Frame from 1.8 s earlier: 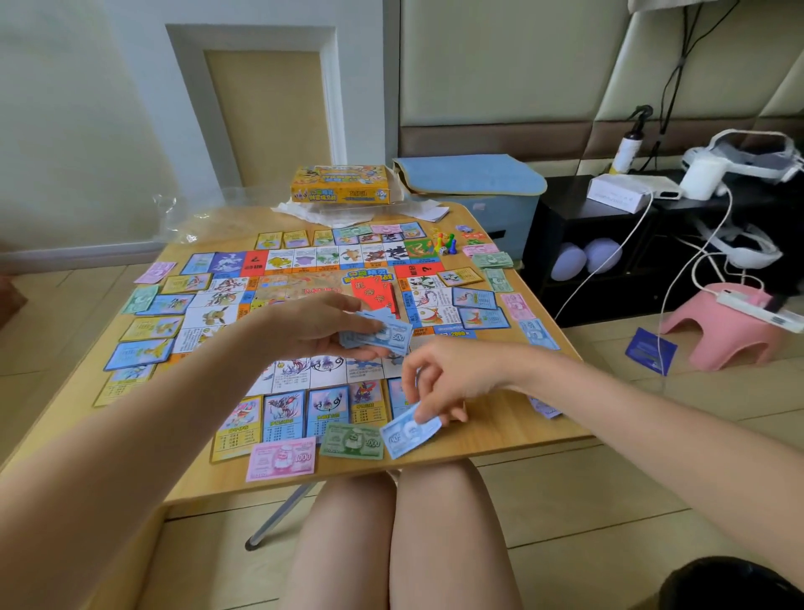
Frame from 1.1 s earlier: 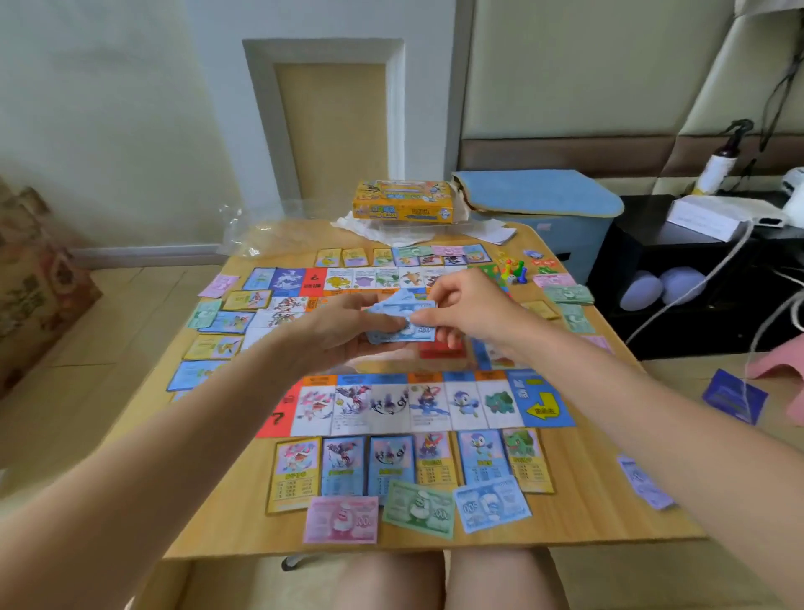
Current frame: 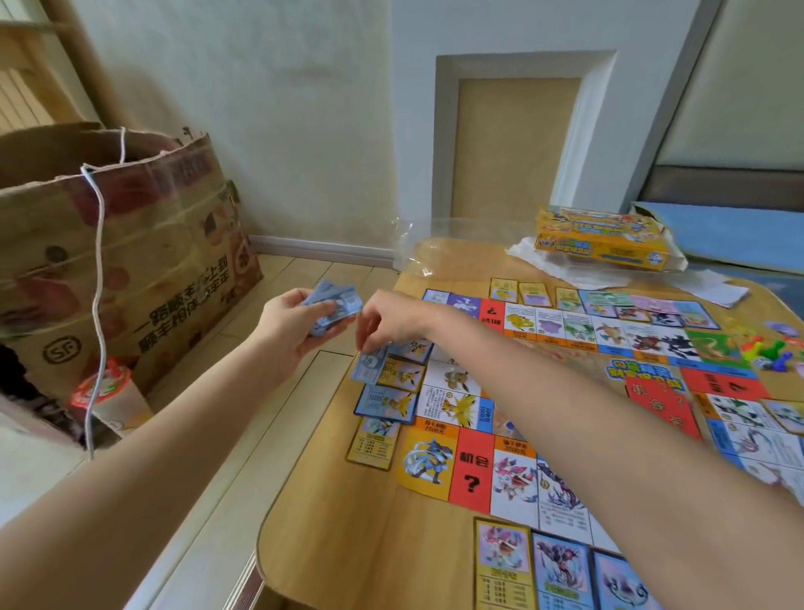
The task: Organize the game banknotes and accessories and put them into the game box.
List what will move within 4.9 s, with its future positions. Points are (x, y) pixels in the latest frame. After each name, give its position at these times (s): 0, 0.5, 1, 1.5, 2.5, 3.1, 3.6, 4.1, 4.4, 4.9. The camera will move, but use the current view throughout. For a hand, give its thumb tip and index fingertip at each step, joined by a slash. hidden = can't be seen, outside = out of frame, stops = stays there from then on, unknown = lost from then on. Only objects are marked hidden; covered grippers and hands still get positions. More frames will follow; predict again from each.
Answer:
stack of blue banknotes: (332, 306) (405, 286) (538, 264) (520, 267) (510, 267) (516, 283) (539, 286) (540, 272) (556, 271) (566, 272)
blue banknote: hidden hidden hidden (552, 289) (560, 292) (569, 290) stops
left hand: (333, 304)/(331, 300) (411, 294)/(407, 286) (535, 267)/(534, 260) (522, 271)/(519, 266) (506, 273)/(506, 265) (510, 284)/(512, 279) (534, 289)/(535, 284) (536, 278)/(533, 273) (555, 276)/(551, 271) (565, 275)/(558, 268)
right hand: (361, 352)/(355, 350) (436, 283)/(435, 284) (580, 278)/(573, 276) (580, 284)/(570, 293) (589, 285)/(544, 277) (606, 288)/(558, 270) (578, 295)/(560, 290) (583, 291)/(563, 291) (584, 301)/(563, 301) (653, 270)/(620, 262)

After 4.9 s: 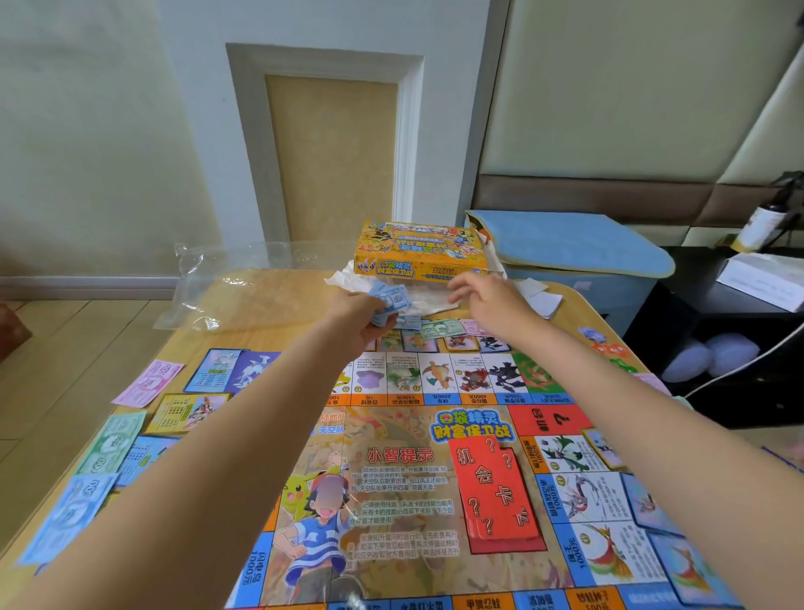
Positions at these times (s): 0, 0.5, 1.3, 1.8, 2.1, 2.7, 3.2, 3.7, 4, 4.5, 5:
stack of blue banknotes: (389, 302) (398, 307) (404, 300) (417, 313) (416, 299) (555, 361) outside (706, 447) (661, 357) (657, 335) (663, 335)
left hand: (386, 307)/(382, 298) (395, 316)/(389, 309) (406, 307)/(399, 303) (414, 322)/(403, 317) (414, 306)/(407, 301) (563, 382)/(587, 369) outside (723, 453)/(716, 447) (588, 356)/(579, 347) (607, 378)/(571, 334) (601, 324)/(608, 330)
right hand: (475, 291)/(443, 284) (446, 324)/(436, 310) (470, 310)/(447, 318) (507, 299)/(472, 303) (515, 315)/(479, 317) (591, 350)/(568, 333) outside/(765, 486) (701, 429)/(670, 414) (688, 356)/(670, 342) (685, 330)/(665, 319) (688, 333)/(674, 321)

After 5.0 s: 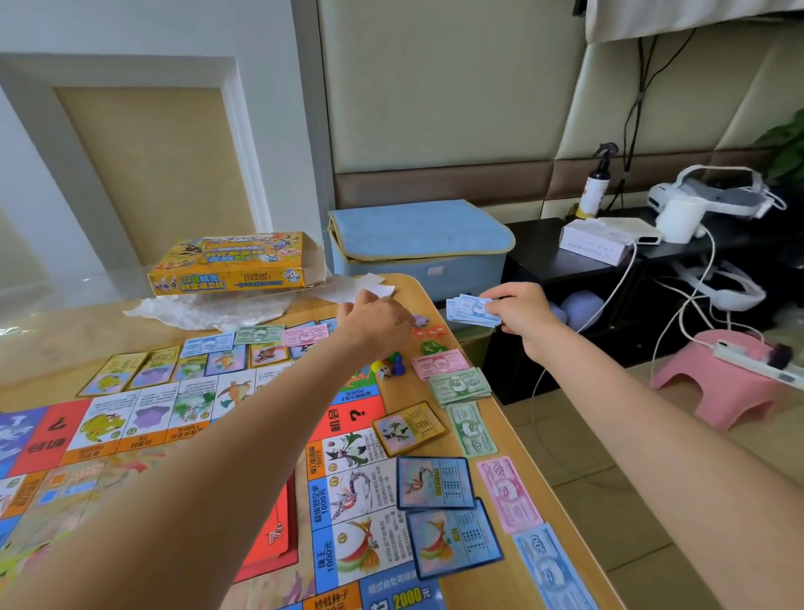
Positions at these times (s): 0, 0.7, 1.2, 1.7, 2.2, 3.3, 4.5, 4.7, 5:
stack of blue banknotes: (471, 311) (435, 310) (433, 294) (421, 308) (469, 316) (443, 332) (433, 349) stops
small green plastic game pieces: (432, 347) (432, 347) (432, 347) (432, 347) (438, 346) (412, 317) (416, 339) stops
left hand: (404, 311)/(421, 315) (400, 318)/(411, 311) (394, 298)/(415, 308) (386, 311)/(414, 320) (431, 347)/(455, 342) (415, 322)/(425, 312) (501, 574)/(502, 535) outside outside
right hand: (490, 304)/(477, 296) (453, 301)/(445, 298) (453, 289)/(444, 283) (440, 299)/(429, 293) (483, 317)/(472, 308) (452, 323)/(442, 322) outside outside outside

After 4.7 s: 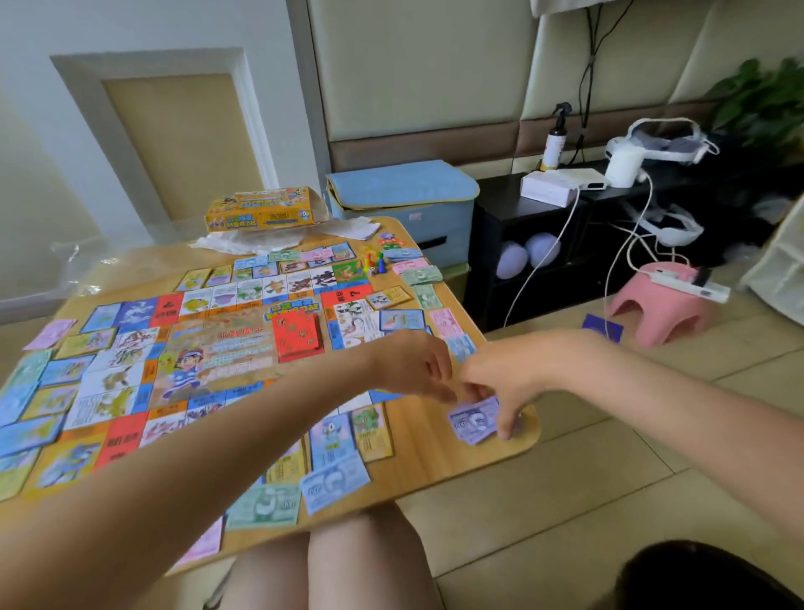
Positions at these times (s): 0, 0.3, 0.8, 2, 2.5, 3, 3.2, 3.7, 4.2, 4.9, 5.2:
stack of purple banknotes: (477, 420) (478, 419) (481, 418) (404, 316) (406, 332) (364, 387) (358, 387) (318, 357) (238, 348) outside outside
purple banknote: hidden hidden hidden (458, 333) (495, 388) stops
purple banknote: hidden hidden hidden hidden hidden (379, 408) (384, 426) (381, 464) (375, 459) stops
left hand: (459, 402)/(451, 381) (470, 443)/(462, 388) (472, 441)/(462, 402) (415, 317)/(410, 319) (421, 337)/(413, 339) (379, 414)/(369, 412) (376, 425)/(369, 422) (342, 381)/(326, 388) (248, 335)/(254, 340) outside outside
right hand: (495, 440)/(477, 404) (488, 450)/(477, 406) (486, 444)/(476, 417) (448, 336)/(450, 331) (460, 362)/(469, 341) (383, 416)/(406, 410) (372, 416)/(398, 411) (373, 467)/(388, 432) (244, 309)/(263, 318) outside outside/(7, 411)

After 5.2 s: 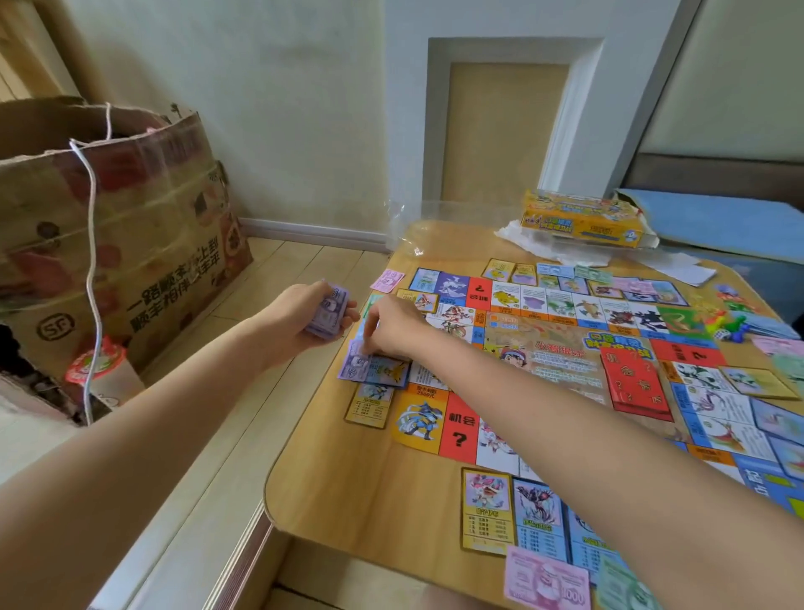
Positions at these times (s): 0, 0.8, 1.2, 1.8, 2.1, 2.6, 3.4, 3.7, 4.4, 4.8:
stack of purple banknotes: (329, 312) (488, 262) (486, 255) (519, 261) (627, 295) outside outside outside (758, 259) (733, 280)
purple banknote: (356, 365) hidden hidden hidden hidden (384, 368) (384, 368) hidden hidden hidden
purple banknote: hidden (502, 271) (528, 255) (527, 263) stops
left hand: (334, 291)/(353, 304) (495, 254)/(491, 266) (495, 249)/(501, 261) (538, 272)/(539, 277) (631, 316)/(636, 318) outside outside/(783, 398) (772, 334)/(753, 316) (685, 248)/(692, 235) (683, 277)/(703, 276)
right hand: (361, 350)/(366, 339) (517, 274)/(522, 259) (549, 256)/(540, 251) (570, 222)/(546, 224) (631, 284)/(602, 280) outside outside (784, 342)/(800, 326) (768, 267)/(766, 262) (747, 284)/(746, 282)

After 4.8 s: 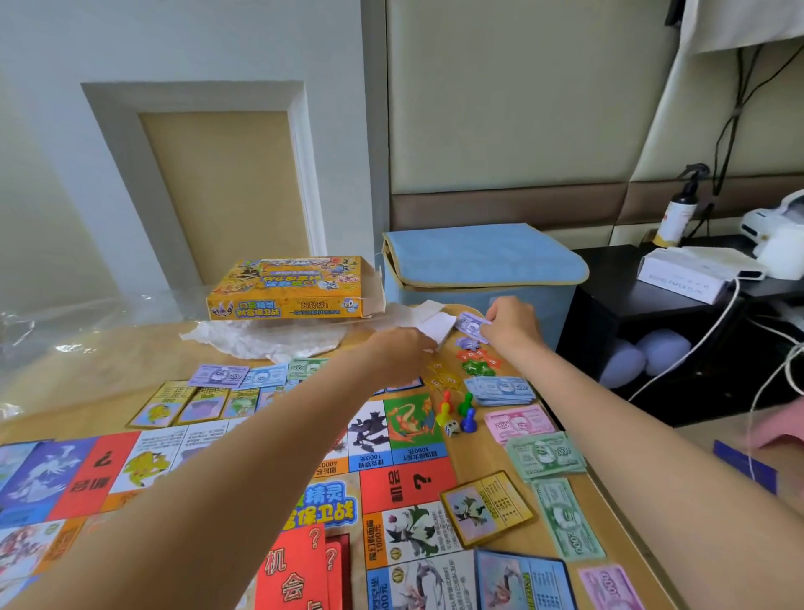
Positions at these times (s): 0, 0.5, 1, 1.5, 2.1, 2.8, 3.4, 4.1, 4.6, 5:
yellow game box: (289, 288) (289, 288) (289, 288) (277, 291) (299, 264) (329, 193) (343, 178) (310, 109) (212, 293) (246, 307)
clear plastic tray: (141, 313) (141, 313) (141, 313) (141, 313) (141, 313) (141, 313) (141, 313) (46, 178) (23, 127) (71, 145)
left hand: (412, 345)/(439, 334) (286, 309)/(319, 292) (269, 324)/(288, 285) (245, 362)/(254, 340) (253, 341)/(264, 326) (259, 339)/(270, 319) (271, 328)/(283, 311) (10, 214)/(14, 222) (69, 178)/(74, 193) (126, 192)/(121, 204)
right hand: (489, 327)/(490, 323) (453, 280)/(448, 293) (380, 278)/(388, 292) (382, 300)/(392, 295) (409, 280)/(401, 276) (413, 208)/(410, 204) (431, 194)/(428, 187) (458, 132)/(445, 110) (334, 196)/(320, 196) (409, 302)/(423, 310)

